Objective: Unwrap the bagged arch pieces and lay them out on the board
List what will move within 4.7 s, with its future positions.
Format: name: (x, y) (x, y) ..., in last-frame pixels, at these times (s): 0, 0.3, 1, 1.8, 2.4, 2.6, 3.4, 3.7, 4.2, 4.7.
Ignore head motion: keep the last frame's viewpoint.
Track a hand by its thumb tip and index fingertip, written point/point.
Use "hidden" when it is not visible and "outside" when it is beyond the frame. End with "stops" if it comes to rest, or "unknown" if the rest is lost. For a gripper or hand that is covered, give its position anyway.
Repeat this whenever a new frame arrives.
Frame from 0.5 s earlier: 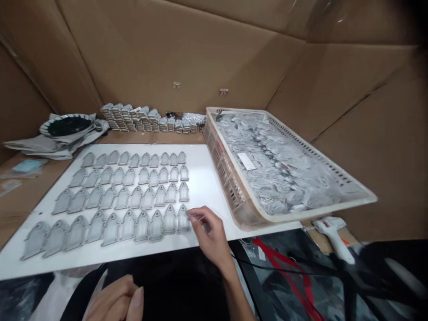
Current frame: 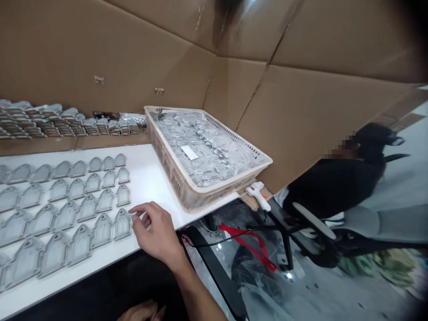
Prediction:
right hand: (135, 220)/(129, 215) (135, 219)/(128, 214) (134, 214)/(135, 210) (134, 213)/(140, 210) (132, 212)/(135, 215) (131, 212)/(134, 215) (130, 212)/(133, 216) (89, 209)/(91, 212) (42, 226)/(43, 213) (45, 226)/(47, 212)

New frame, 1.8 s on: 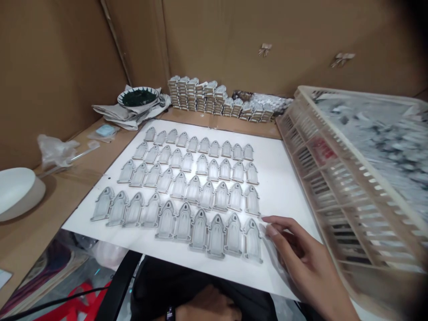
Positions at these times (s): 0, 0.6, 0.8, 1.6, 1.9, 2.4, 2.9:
right hand: (270, 231)/(265, 223) (270, 230)/(262, 228) (270, 230)/(263, 229) (270, 230)/(262, 230) (246, 211)/(239, 210) (192, 190)/(193, 178) (192, 191)/(193, 177)

